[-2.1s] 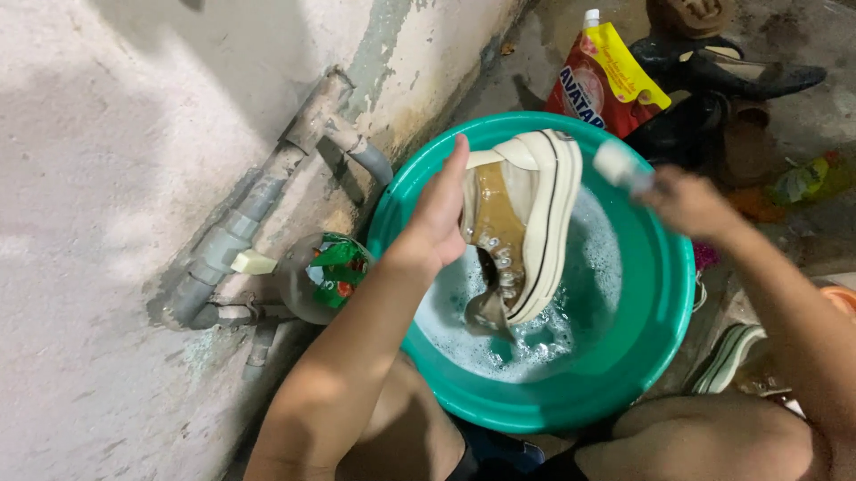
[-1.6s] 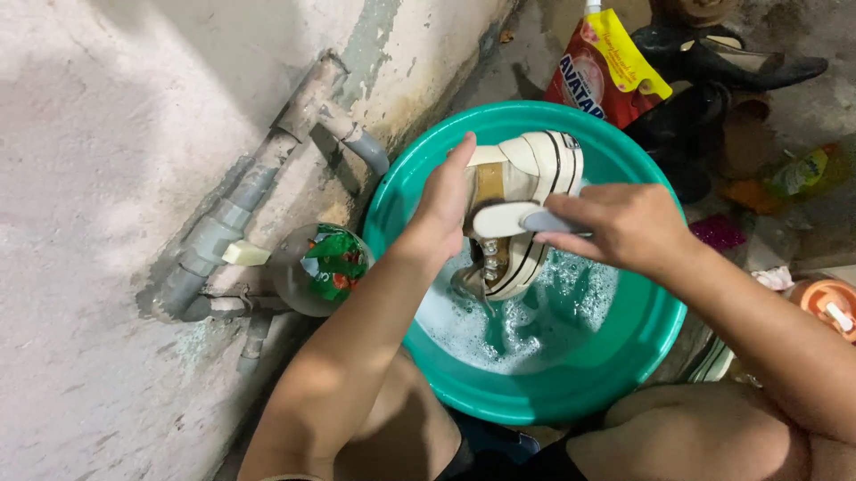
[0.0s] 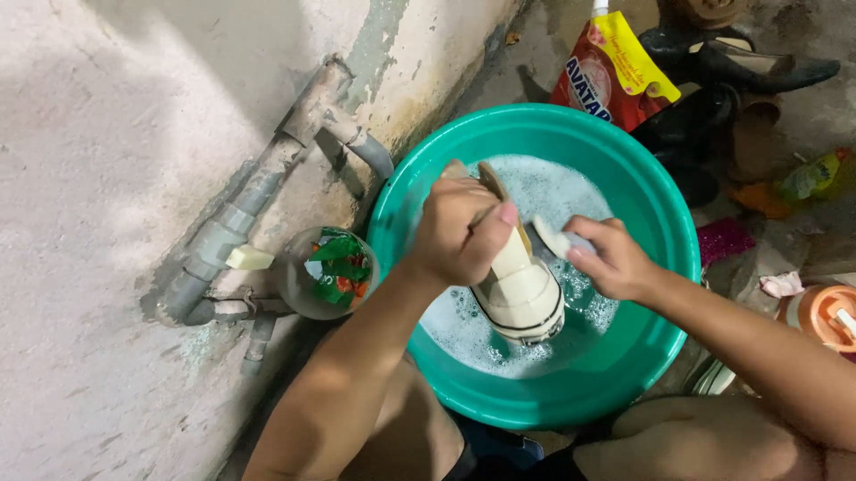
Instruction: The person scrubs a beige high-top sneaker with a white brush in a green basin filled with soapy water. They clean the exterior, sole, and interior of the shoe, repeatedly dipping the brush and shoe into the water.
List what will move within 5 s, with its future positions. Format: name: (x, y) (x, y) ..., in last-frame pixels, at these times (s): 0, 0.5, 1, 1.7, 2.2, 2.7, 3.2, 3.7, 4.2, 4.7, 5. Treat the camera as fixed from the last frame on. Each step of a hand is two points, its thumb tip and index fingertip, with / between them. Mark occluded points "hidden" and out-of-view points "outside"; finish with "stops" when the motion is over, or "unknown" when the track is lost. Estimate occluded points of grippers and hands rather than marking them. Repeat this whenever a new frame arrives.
beige high-top sneaker: (515, 267) (513, 263) (540, 202) (550, 148) (509, 169) (530, 173) (531, 193) (543, 178) (521, 169) (524, 162) (518, 181)
white scrub brush with grey handle: (562, 242) (548, 236) (564, 158) (623, 132) (528, 249) (544, 213) (575, 187) (529, 251) (565, 193) (527, 234) (545, 213)
left hand: (515, 197)/(471, 244) (512, 197)/(477, 241) (573, 241)/(529, 231) (535, 175)/(531, 161) (491, 156)/(475, 168) (516, 167)/(471, 183) (509, 159)/(471, 185) (509, 163)/(471, 189) (493, 146)/(472, 177) (489, 146)/(465, 177) (489, 161)/(455, 186)
right hand: (569, 252)/(565, 251) (537, 233)/(561, 246) (572, 187)/(535, 215) (552, 187)/(599, 159) (547, 251)/(569, 237) (552, 232)/(585, 226) (571, 215)/(599, 206) (546, 254)/(581, 246) (561, 226)/(587, 219) (547, 233)/(570, 230) (564, 209)/(582, 211)

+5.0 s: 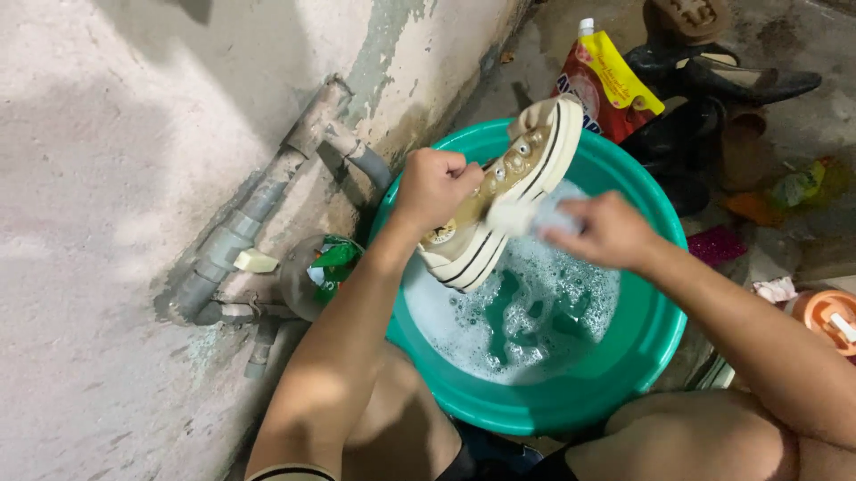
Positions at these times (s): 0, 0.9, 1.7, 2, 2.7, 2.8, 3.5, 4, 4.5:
beige high-top sneaker: (506, 187) (559, 226) (543, 262) (543, 231) (520, 230) (518, 226) (502, 211) (511, 209) (509, 190)
white scrub brush with grey handle: (535, 218) (687, 106) (597, 133) (604, 217) (587, 222) (591, 180) (518, 192) (520, 194) (525, 200)
left hand: (478, 169)/(448, 192) (530, 222)/(501, 230) (562, 243)/(569, 218) (552, 237)/(560, 209) (527, 178)/(530, 180) (508, 175)/(515, 175) (471, 160)/(477, 157) (474, 146)/(479, 155) (500, 144)/(499, 156)
right hand: (552, 214)/(569, 215) (660, 131)/(616, 144) (607, 155)/(569, 174) (594, 221)/(604, 223) (582, 232)/(580, 217) (602, 199)/(597, 175) (539, 223)/(527, 185) (545, 218)/(526, 197) (546, 220)/(532, 199)

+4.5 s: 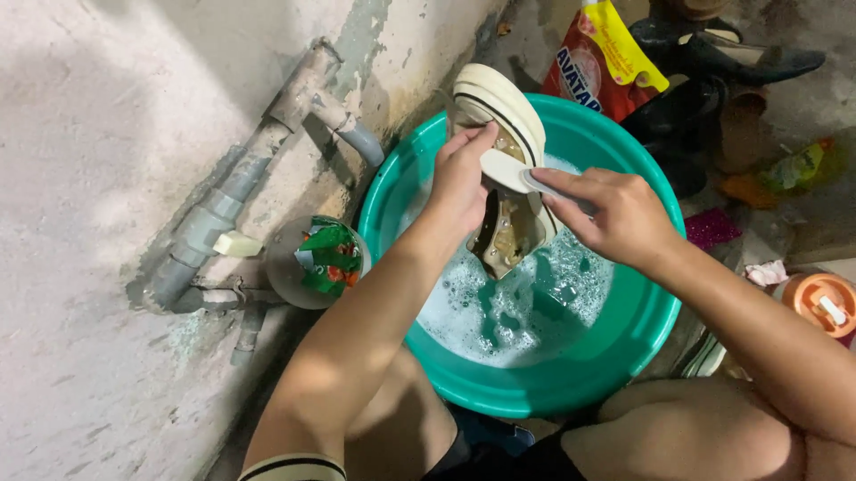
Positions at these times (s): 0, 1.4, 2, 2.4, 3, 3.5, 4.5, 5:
beige high-top sneaker: (508, 167) (521, 197) (551, 217) (547, 197) (512, 211) (506, 178) (495, 190) (490, 171)
white scrub brush with grey handle: (526, 178) (643, 95) (635, 81) (641, 79) (548, 163) (539, 165) (546, 178) (520, 249)
left hand: (500, 116)/(498, 129) (536, 149)/(531, 157) (597, 191)/(584, 191) (564, 183)/(552, 201) (556, 188)/(514, 164) (532, 178)/(513, 170) (501, 132)/(512, 139) (484, 116)/(491, 116)
right hand: (547, 199)/(533, 177) (593, 143)/(603, 154) (610, 134)/(601, 139) (617, 130)/(614, 130) (571, 181)/(575, 140) (569, 183)/(566, 153) (567, 209)/(561, 178) (544, 253)/(535, 229)

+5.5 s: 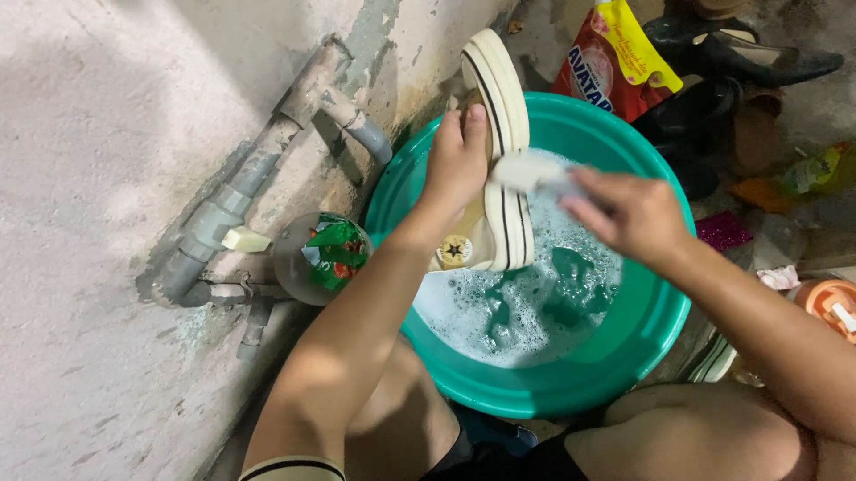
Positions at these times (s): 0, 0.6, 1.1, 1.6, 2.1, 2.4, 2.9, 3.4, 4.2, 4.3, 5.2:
beige high-top sneaker: (492, 167) (501, 165) (484, 170) (493, 178) (494, 188) (509, 169) (494, 165) (506, 173) (493, 198) (490, 197) (500, 204)
white scrub brush with grey handle: (546, 178) (511, 255) (532, 192) (511, 243) (563, 176) (523, 255) (586, 185) (625, 134) (587, 263) (557, 287) (592, 200)
left hand: (476, 106)/(480, 124) (519, 104)/(504, 131) (501, 100)/(482, 128) (513, 106)/(502, 144) (537, 120)/(521, 151) (502, 107)/(496, 153) (494, 120)/(464, 165) (510, 134)/(490, 173) (484, 123)/(492, 178) (475, 119)/(491, 169) (434, 87)/(447, 137)
right hand: (561, 215)/(558, 196) (539, 254)/(533, 232) (552, 220)/(548, 197) (537, 247)/(533, 221) (575, 212)/(578, 188) (544, 259)/(545, 244) (599, 208)/(613, 171) (628, 171)/(634, 132) (596, 261)/(607, 268) (581, 299)/(583, 298) (575, 205)/(567, 220)

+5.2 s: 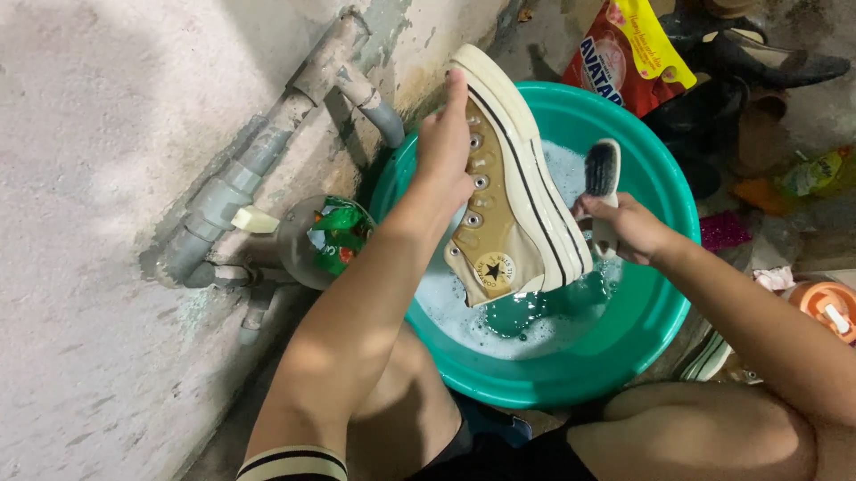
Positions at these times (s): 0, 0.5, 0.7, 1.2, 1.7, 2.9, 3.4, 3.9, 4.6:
beige high-top sneaker: (515, 194) (521, 193) (556, 185) (597, 141) (590, 148) (543, 177) (530, 174) (531, 205) (520, 196)
white scrub brush with grey handle: (602, 194) (584, 179) (634, 164) (683, 116) (634, 121) (670, 127) (610, 159) (604, 182) (518, 266)
left hand: (454, 69)/(464, 122) (477, 90)/(494, 111) (527, 120)/(518, 145) (586, 176)/(513, 177) (584, 173)/(518, 173) (502, 117)/(510, 123) (502, 131)/(493, 138) (516, 146)/(488, 187) (479, 137)/(481, 159)
right hand: (584, 199)/(575, 213) (556, 200)/(554, 212) (598, 179)/(592, 201) (641, 118)/(612, 149) (628, 121)/(593, 167) (650, 156)/(662, 155) (620, 181)/(630, 196) (620, 189)/(635, 217) (529, 278)/(556, 282)

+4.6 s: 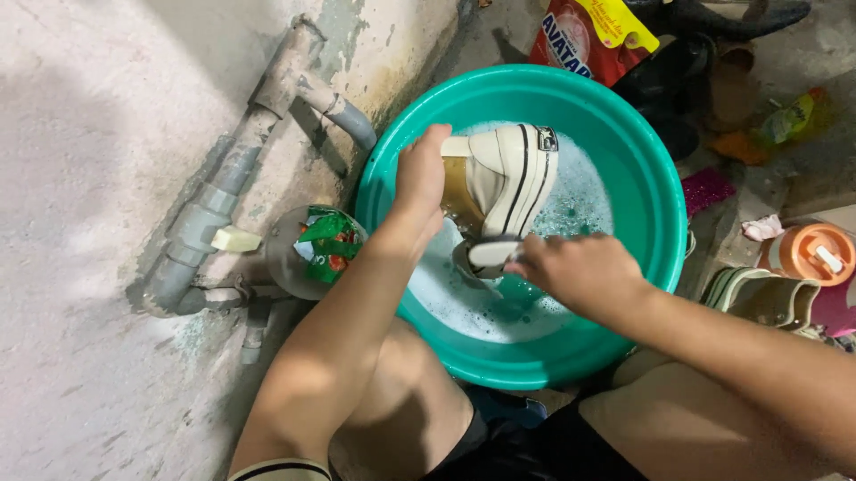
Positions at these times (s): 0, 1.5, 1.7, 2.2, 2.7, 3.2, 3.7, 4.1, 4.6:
beige high-top sneaker: (498, 184) (494, 212) (492, 204) (534, 224) (548, 182) (514, 154) (509, 169) (517, 174) (499, 165)
white scrub brush with grey handle: (506, 254) (581, 159) (575, 191) (547, 192) (600, 168) (594, 148) (572, 164) (604, 133) (593, 139)
left hand: (448, 132)/(454, 153) (456, 137)/(461, 154) (472, 147)/(445, 173) (562, 254)/(523, 252) (505, 153)/(508, 214) (525, 166)/(504, 221) (553, 189)/(502, 225) (576, 206)/(510, 212) (553, 191)/(508, 211)
right hand: (517, 265)/(544, 265) (576, 172)/(610, 191) (575, 204)/(607, 217) (560, 184)/(567, 227) (605, 190)/(623, 159) (588, 171)/(607, 174) (575, 177)/(597, 189) (586, 169)/(606, 184) (585, 173)/(602, 190)

